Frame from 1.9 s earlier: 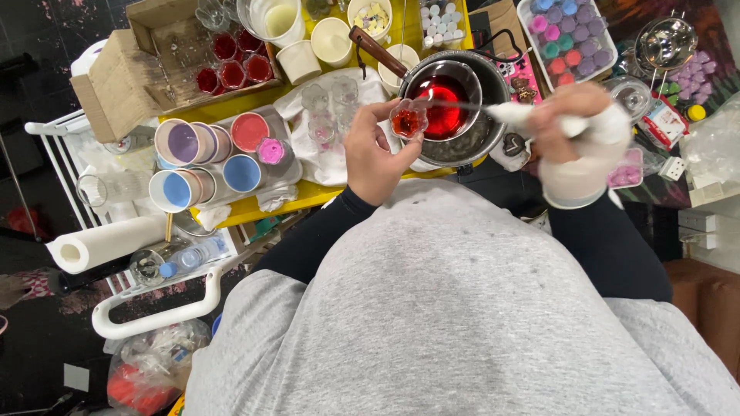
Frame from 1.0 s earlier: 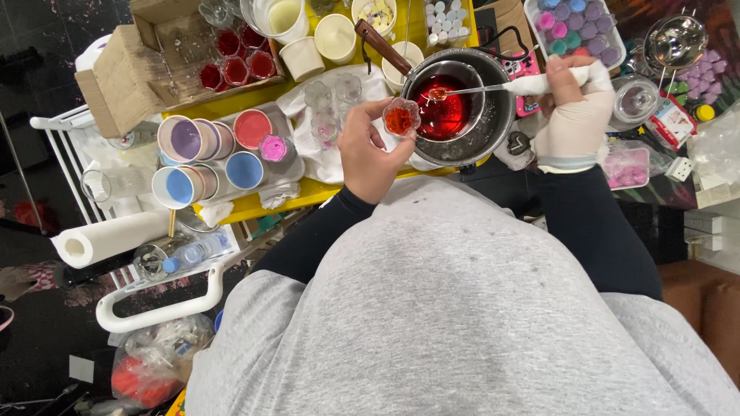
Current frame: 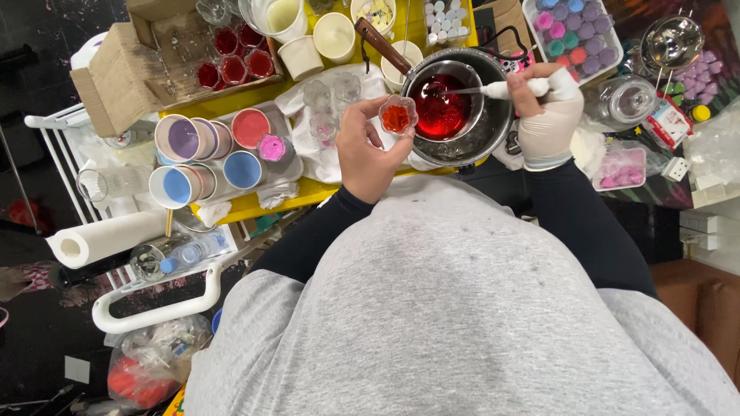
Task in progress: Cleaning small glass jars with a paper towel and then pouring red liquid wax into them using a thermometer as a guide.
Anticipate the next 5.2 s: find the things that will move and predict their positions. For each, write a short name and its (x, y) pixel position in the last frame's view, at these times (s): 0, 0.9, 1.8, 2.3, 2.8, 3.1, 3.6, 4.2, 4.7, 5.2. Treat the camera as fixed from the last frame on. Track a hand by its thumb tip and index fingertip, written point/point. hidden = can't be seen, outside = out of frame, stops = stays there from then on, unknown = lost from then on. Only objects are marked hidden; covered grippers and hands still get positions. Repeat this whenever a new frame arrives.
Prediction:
metal spoon with white wrapped handle: (495, 90) (493, 103) (495, 89) (515, 85) (480, 119) (532, 93) (495, 89) (517, 85) (479, 130) (495, 91)
left hand: (408, 133)/(384, 103) (414, 135)/(393, 102) (410, 135)/(384, 104) (410, 136)/(386, 103) (418, 137)/(400, 103) (416, 138)/(396, 103) stops
right hand: (513, 78)/(522, 78) (527, 87)/(532, 96) (512, 69)/(517, 70) (553, 60)/(559, 64) (497, 118)/(507, 115) (575, 84)/(580, 85) (513, 73)/(520, 74) (559, 63)/(563, 69) (496, 136)/(507, 136) (513, 78)/(523, 81)

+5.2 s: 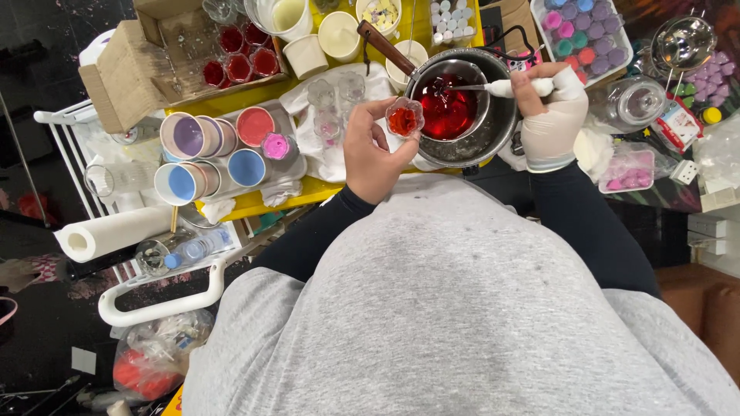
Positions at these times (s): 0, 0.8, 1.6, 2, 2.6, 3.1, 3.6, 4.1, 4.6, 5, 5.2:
small flower-shaped glass jar: (404, 119) (409, 117) (412, 118) (406, 117) (421, 119) (417, 121) (409, 119) (412, 119) (420, 120) (416, 119) (413, 119)
metal spoon with white wrapped handle: (498, 88) (520, 91) (517, 86) (498, 93) (517, 103) (536, 89) (503, 91) (526, 85) (496, 132) (517, 86) (506, 87)
left hand: (413, 136)/(392, 101) (419, 134)/(398, 101) (421, 137)/(400, 106) (417, 136)/(394, 103) (427, 136)/(408, 102) (427, 138)/(406, 104) (419, 136)/(395, 103) (421, 137)/(401, 101) (428, 138)/(408, 101) (425, 138)/(404, 104) (421, 138)/(401, 103)
right hand: (517, 75)/(527, 78) (564, 70)/(572, 76) (539, 74)/(547, 75) (519, 73)/(526, 74) (557, 88)/(561, 94) (573, 76)/(580, 81) (525, 72)/(530, 72) (573, 62)/(579, 69) (512, 136)/(530, 142) (541, 73)/(548, 75) (527, 74)/(535, 75)

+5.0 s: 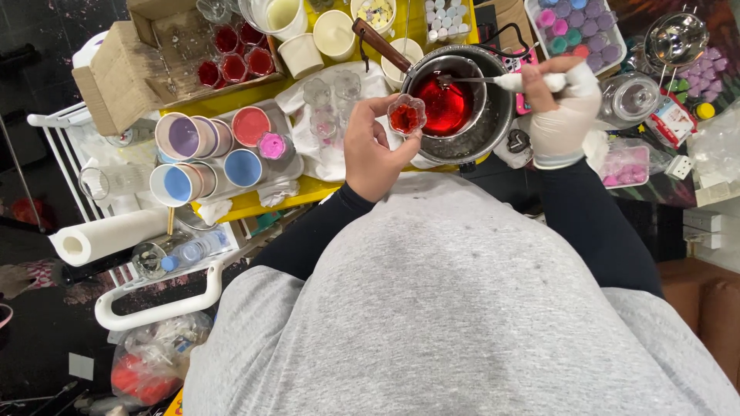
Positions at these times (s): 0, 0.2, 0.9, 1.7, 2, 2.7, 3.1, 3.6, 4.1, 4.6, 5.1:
metal spoon with white wrapped handle: (506, 82) (496, 83) (507, 81) (526, 83) (494, 85) (511, 84) (486, 111) (509, 80) (494, 88) (510, 87) (506, 108)
right hand: (530, 68)/(537, 70) (515, 69)/(523, 71) (542, 59)/(548, 62) (564, 71)/(571, 72) (514, 67)/(522, 68) (547, 59)/(549, 65) (515, 100)/(524, 105) (539, 66)/(545, 72) (516, 69)/(522, 69) (554, 67)/(558, 72) (541, 105)/(549, 111)

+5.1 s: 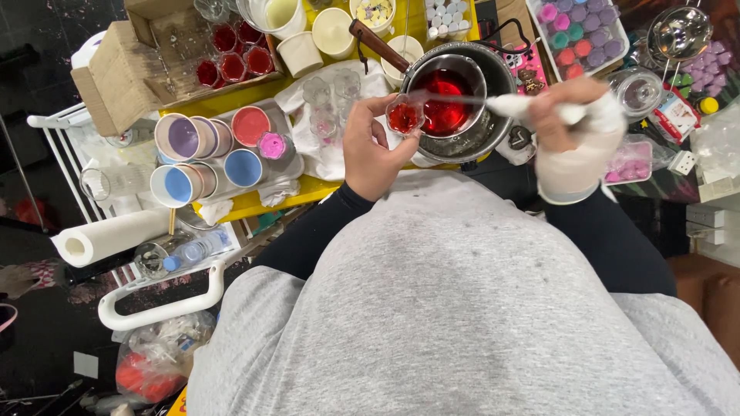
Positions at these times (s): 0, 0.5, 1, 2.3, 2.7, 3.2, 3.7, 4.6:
small flower-shaped glass jar: (405, 116) (402, 117) (400, 117) (404, 113) (400, 114) (402, 113) (413, 114) (419, 124)
metal spoon with white wrapped handle: (504, 105) (493, 81) (500, 87) (507, 77) (492, 83) (519, 77) (486, 112) (478, 138)
left hand: (414, 134)/(392, 100) (411, 134)/(389, 101) (411, 134)/(388, 102) (413, 133)/(391, 100) (409, 133)/(387, 99) (411, 133)/(390, 100) (421, 131)/(400, 96) (425, 144)/(411, 105)
right hand: (539, 102)/(547, 108) (512, 65)/(520, 65) (529, 66)/(536, 68) (533, 62)/(540, 63) (514, 62)/(520, 63) (558, 52)/(564, 58) (510, 113)/(520, 118) (489, 163)/(492, 156)

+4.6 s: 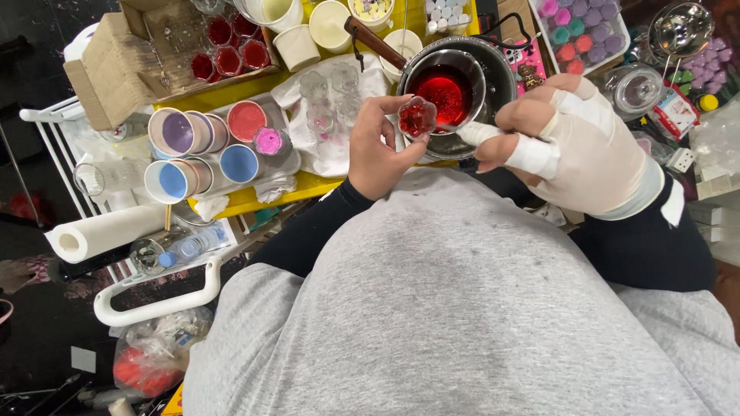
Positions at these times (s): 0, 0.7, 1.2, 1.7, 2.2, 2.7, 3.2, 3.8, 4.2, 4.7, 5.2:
small flower-shaped glass jar: (416, 118) (430, 122) (427, 122) (420, 124) (418, 120) (420, 119) (370, 130) (316, 136) (303, 126) (304, 124) (314, 137)
metal spoon with white wrapped handle: (474, 133) (459, 165) (452, 174) (459, 154) (460, 154) (464, 145) (444, 128) (383, 131) (372, 130) stops
left hand: (422, 138)/(408, 99) (421, 146)/(418, 105) (418, 147)/(415, 102) (419, 145)/(414, 104) (418, 144)/(410, 104) (418, 142)/(409, 100) (402, 142)/(383, 103) (360, 145)/(347, 117) (359, 143)/(345, 116) (354, 146)/(342, 119) (358, 148)/(336, 117)
right hand: (485, 159)/(489, 151) (481, 187)/(463, 193) (487, 210)/(463, 208) (483, 181)/(466, 182) (457, 180)/(467, 164) (461, 159)/(474, 155) (446, 135)/(461, 126) (361, 143)/(372, 129) (354, 140)/(360, 124) stops

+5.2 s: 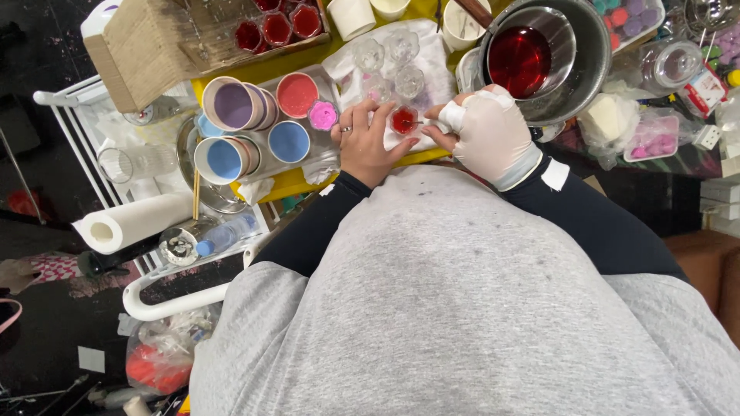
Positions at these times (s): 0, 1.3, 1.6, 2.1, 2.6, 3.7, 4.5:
small flower-shaped glass jar: (404, 120) (404, 120) (404, 120) (404, 120) (413, 108) (432, 102) (592, 58)
metal spoon with white wrapped handle: (443, 124) (467, 110) (471, 105) (463, 108) (447, 113) (478, 104) (600, 81)
left hand: (413, 139)/(392, 106) (341, 163)/(336, 164) (342, 164)/(333, 162) (391, 146)/(377, 129) (411, 133)/(399, 95) (422, 132)/(403, 91) (492, 114)/(474, 74)
right hand: (423, 131)/(431, 118) (447, 122)/(452, 109) (450, 116)/(455, 104) (442, 118)/(450, 108) (427, 121)/(433, 109) (481, 117)/(490, 100) (618, 105)/(633, 82)

